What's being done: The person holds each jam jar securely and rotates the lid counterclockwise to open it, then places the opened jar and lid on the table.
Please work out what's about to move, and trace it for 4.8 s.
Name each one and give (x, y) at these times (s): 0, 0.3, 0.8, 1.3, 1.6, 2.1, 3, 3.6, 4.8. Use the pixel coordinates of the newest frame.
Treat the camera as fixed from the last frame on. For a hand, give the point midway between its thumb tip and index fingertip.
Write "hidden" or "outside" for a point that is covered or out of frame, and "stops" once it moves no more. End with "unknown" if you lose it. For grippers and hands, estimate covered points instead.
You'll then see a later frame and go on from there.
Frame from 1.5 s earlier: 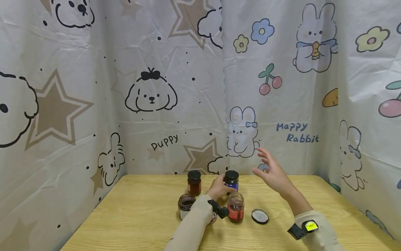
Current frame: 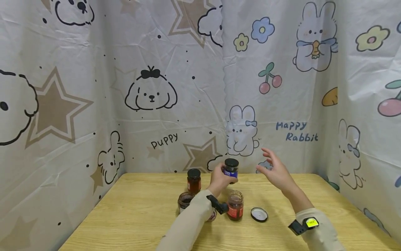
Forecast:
glass jam jar with blue label: (231, 172) (230, 168) (229, 164) (226, 163) (220, 167) (215, 180) stops
black jar lid with white inside: (231, 162) (231, 158) (232, 154) (231, 153) (228, 158) (225, 170) (226, 174) stops
left hand: (232, 173) (231, 169) (230, 165) (227, 165) (222, 169) (217, 181) stops
right hand: (257, 155) (257, 155) (251, 155) (243, 155) (237, 157) (225, 166) (222, 172) stops

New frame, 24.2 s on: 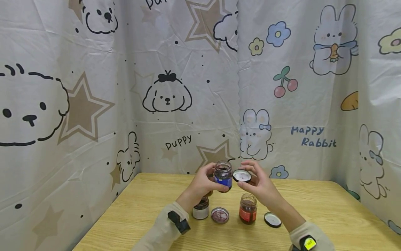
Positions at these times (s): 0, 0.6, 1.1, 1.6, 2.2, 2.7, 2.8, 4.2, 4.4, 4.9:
glass jam jar with blue label: (223, 176) (223, 177) (222, 176) (227, 177) (234, 173) (238, 173) (238, 174) (245, 185) stops
black jar lid with white inside: (242, 176) (242, 175) (248, 170) (249, 170) (257, 170) (264, 171) (266, 171) (266, 192) (268, 192) (269, 195)
left hand: (225, 176) (225, 175) (224, 175) (229, 176) (236, 172) (239, 174) (240, 174) (245, 185) stops
right hand: (237, 172) (237, 171) (243, 166) (245, 166) (253, 165) (261, 165) (263, 166) (263, 186) stops

